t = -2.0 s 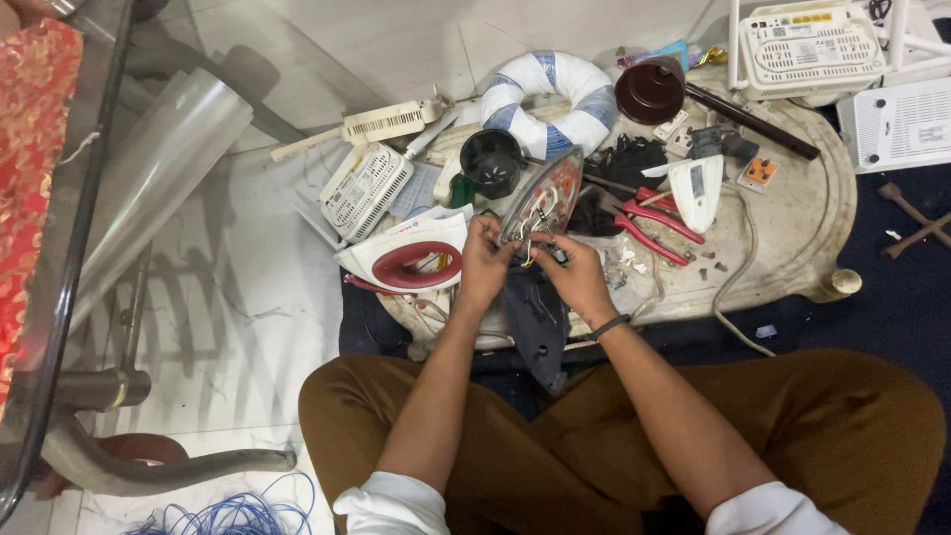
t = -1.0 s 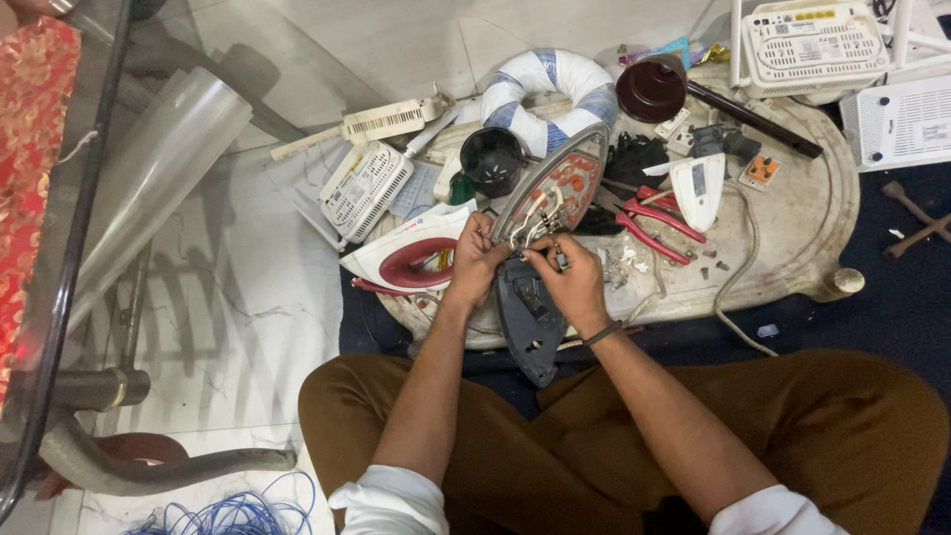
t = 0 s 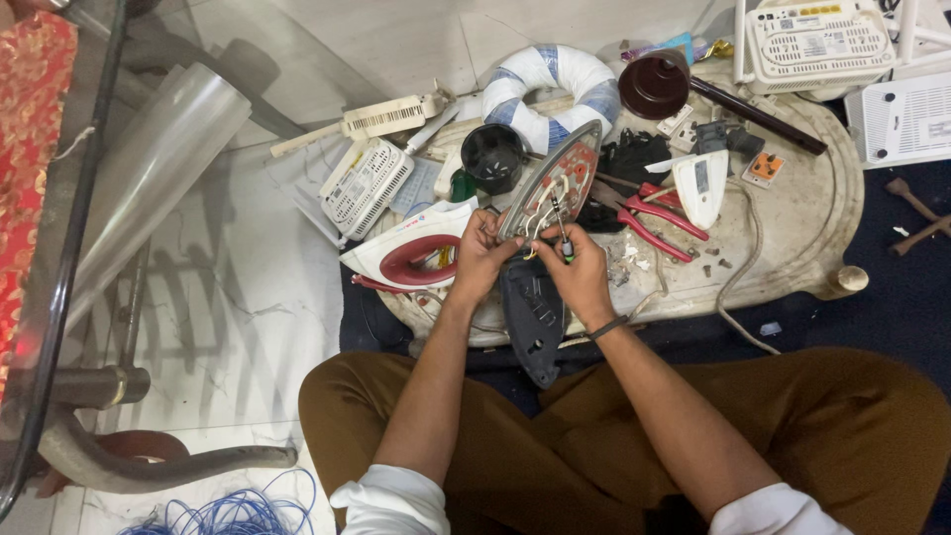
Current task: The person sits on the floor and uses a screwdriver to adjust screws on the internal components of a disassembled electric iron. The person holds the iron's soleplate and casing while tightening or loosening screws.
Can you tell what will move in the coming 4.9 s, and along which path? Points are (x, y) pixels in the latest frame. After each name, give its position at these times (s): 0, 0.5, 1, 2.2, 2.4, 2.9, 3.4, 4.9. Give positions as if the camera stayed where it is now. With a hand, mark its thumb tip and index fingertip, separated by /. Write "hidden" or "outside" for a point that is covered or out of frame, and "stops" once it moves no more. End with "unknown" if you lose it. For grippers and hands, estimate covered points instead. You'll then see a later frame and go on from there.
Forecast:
metal iron soleplate with red sealant and wires: (553, 184) (530, 183) (521, 181) (524, 185) (520, 186) (546, 202) (538, 208) (485, 179)
dark grey plastic iron casing: (532, 318) (536, 308) (544, 305) (547, 315) (552, 314) (549, 327) (539, 328) (551, 284)
left hand: (519, 244)/(495, 231) (510, 231)/(496, 195) (505, 223)/(492, 196) (504, 223)/(519, 227) (502, 223)/(520, 225) (513, 228)/(516, 237) (500, 230)/(508, 220) (474, 221)/(490, 216)
right hand: (534, 246)/(545, 238) (546, 234)/(546, 217) (537, 249)/(534, 221) (543, 246)/(536, 237) (542, 251)/(536, 237) (531, 259)/(546, 230) (538, 250)/(563, 230) (553, 236)/(553, 214)

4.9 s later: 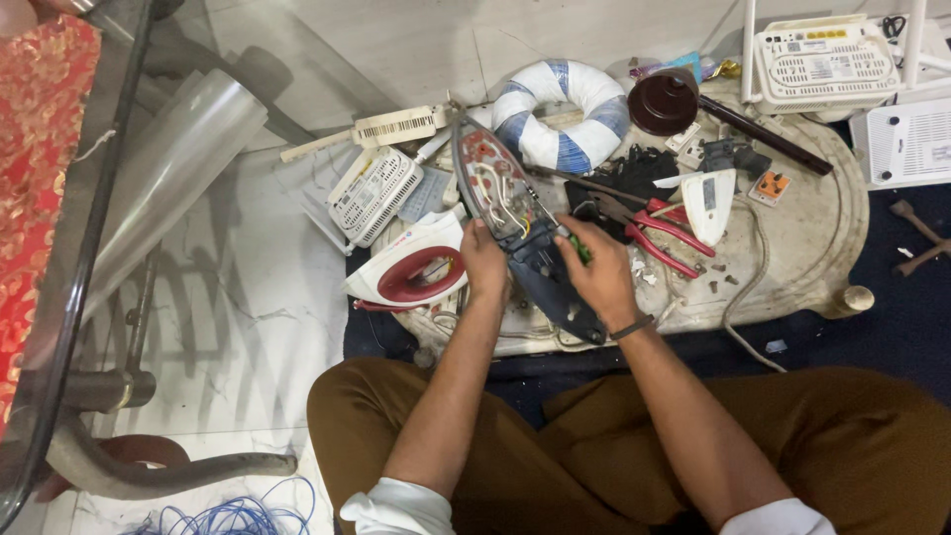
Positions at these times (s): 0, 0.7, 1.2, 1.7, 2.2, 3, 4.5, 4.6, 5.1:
green-handled screwdriver: (572, 241) (545, 270) (545, 267) (544, 265) (536, 261) (543, 264) stops
right hand: (561, 238)/(562, 215) (541, 273)/(541, 257) (542, 273)/(541, 258) (539, 269)/(538, 256) (540, 264)/(533, 256) (531, 268)/(539, 255) (534, 271)/(539, 255) (534, 272)/(539, 254) (553, 267)/(540, 247)

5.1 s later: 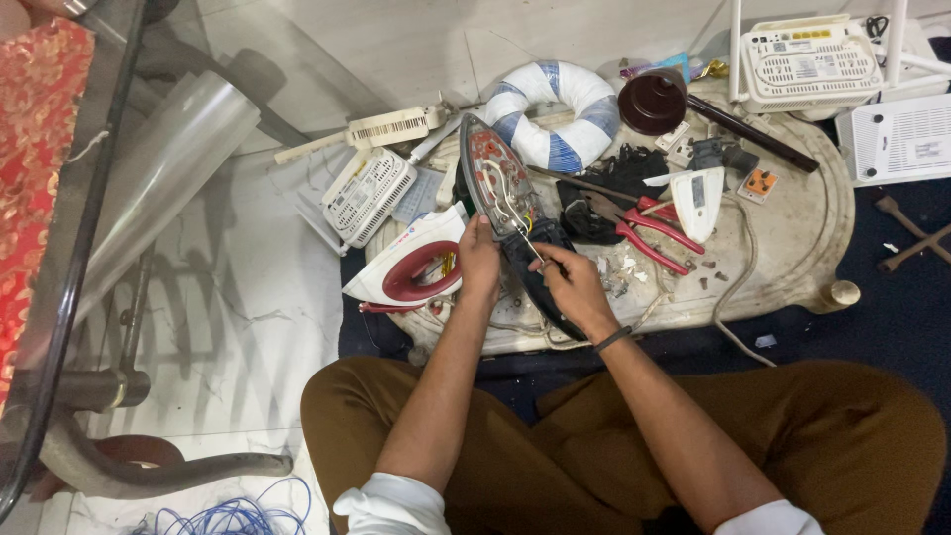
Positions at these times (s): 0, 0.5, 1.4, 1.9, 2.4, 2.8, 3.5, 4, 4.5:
right hand: (547, 267)/(535, 248) (529, 277)/(534, 256) (543, 260)/(537, 245) (545, 257)/(542, 248) (535, 265)/(537, 248) (534, 267)/(534, 248) (544, 260)/(536, 248) (536, 269)/(538, 255) (536, 270)/(540, 257)

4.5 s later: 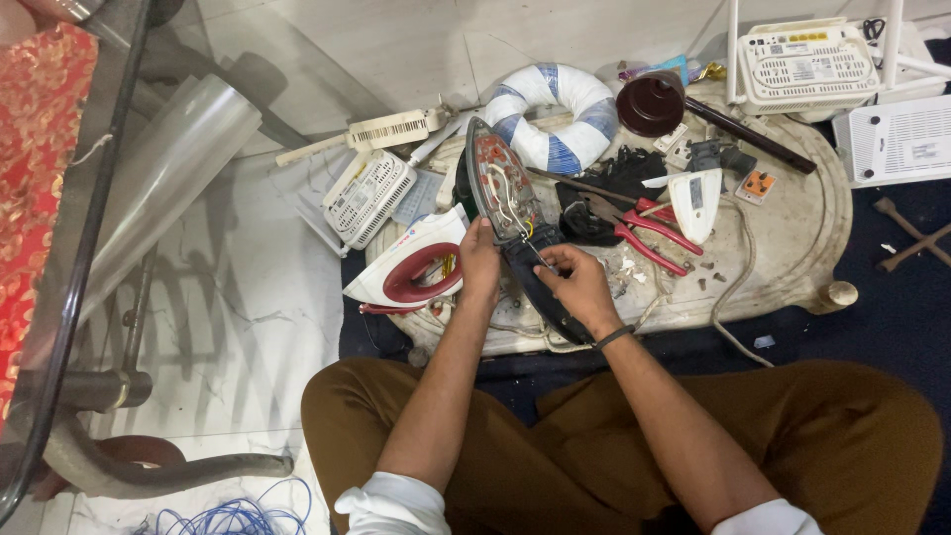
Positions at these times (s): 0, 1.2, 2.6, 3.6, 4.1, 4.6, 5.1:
metal iron soleplate with red sealant and wires: (502, 181) (504, 182) (529, 196) stops
dark grey plastic iron casing: (545, 285) (552, 289) (558, 302) stops
green-handled screwdriver: (545, 263) (546, 264) (561, 259) (577, 256) (577, 255) (574, 257) (550, 274)
left hand: (484, 219)/(499, 211) (488, 220)/(502, 214) (516, 222)/(515, 207) (506, 218)/(511, 214) (518, 236)/(517, 230) (497, 267)/(495, 267) (505, 285)/(501, 283)
right hand: (536, 271)/(540, 258) (542, 274)/(543, 264) (552, 262)/(552, 254) (555, 257)/(556, 251) (553, 256)/(554, 250) (550, 259)/(550, 253) (521, 302)/(533, 265)

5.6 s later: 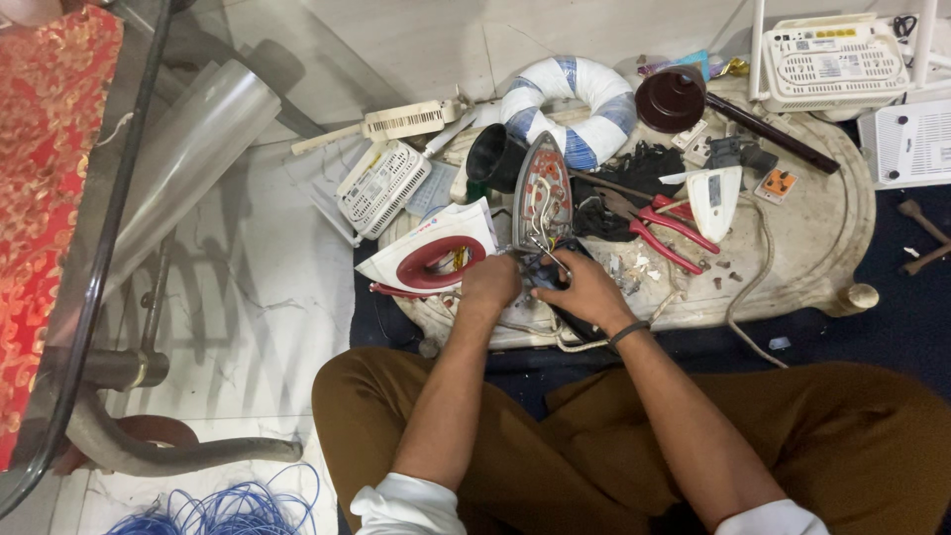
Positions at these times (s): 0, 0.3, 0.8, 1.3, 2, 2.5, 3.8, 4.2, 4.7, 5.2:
green-handled screwdriver: (563, 270) (569, 263) (581, 257) (589, 252) (577, 257) (580, 255) (588, 257) stops
left hand: (512, 278)/(507, 277) (514, 255)/(513, 252) (537, 237)/(535, 232) (526, 232)/(520, 209) (543, 246)/(536, 213) (539, 238)/(539, 225) (559, 257)/(547, 238) (554, 255)/(549, 245) (553, 247)/(552, 246) (533, 243)/(520, 226)
right hand: (534, 295)/(547, 264) (543, 270)/(551, 255) (558, 259)/(563, 241) (568, 255)/(576, 236) (556, 263)/(559, 237) (558, 261)/(562, 242) (573, 254)/(586, 236) (573, 259)/(583, 250) (574, 253)/(587, 246) (580, 264)/(584, 257)

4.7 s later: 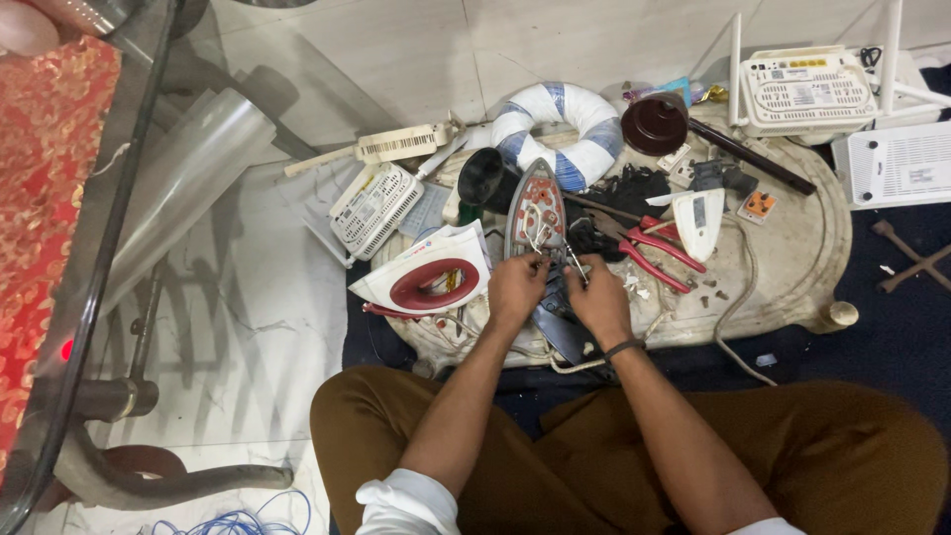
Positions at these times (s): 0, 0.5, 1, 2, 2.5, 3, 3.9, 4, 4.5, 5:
metal iron soleplate with red sealant and wires: (536, 211) (535, 212) (536, 214) (513, 206) (504, 203) (506, 204) (507, 202) (508, 202) (502, 199) (498, 200)
dark grey plastic iron casing: (559, 318) (558, 315) (556, 315) (559, 299) (556, 289) (556, 290) (559, 288) (558, 288) (555, 288) (553, 279)
green-handled screwdriver: (582, 275) (586, 276) (586, 276) (585, 253) (568, 262) (566, 261) (567, 263) (568, 263) (569, 279) (564, 276)
left hand: (548, 263)/(547, 262) (529, 260)/(516, 243) (522, 242)/(509, 235) (504, 236)/(500, 228) (497, 234)/(493, 225) (498, 233)/(494, 224) (502, 236)/(499, 228) (504, 235)/(501, 226) (497, 232)/(494, 224) (491, 228)/(488, 223)
right hand: (569, 270)/(581, 262) (575, 280)/(579, 273) (579, 280)/(580, 274) (582, 258)/(584, 243) (568, 265)/(574, 257) (567, 265)/(572, 261) (569, 263)/(564, 266) (571, 264)/(565, 269) (562, 274)/(544, 258) (557, 270)/(546, 284)

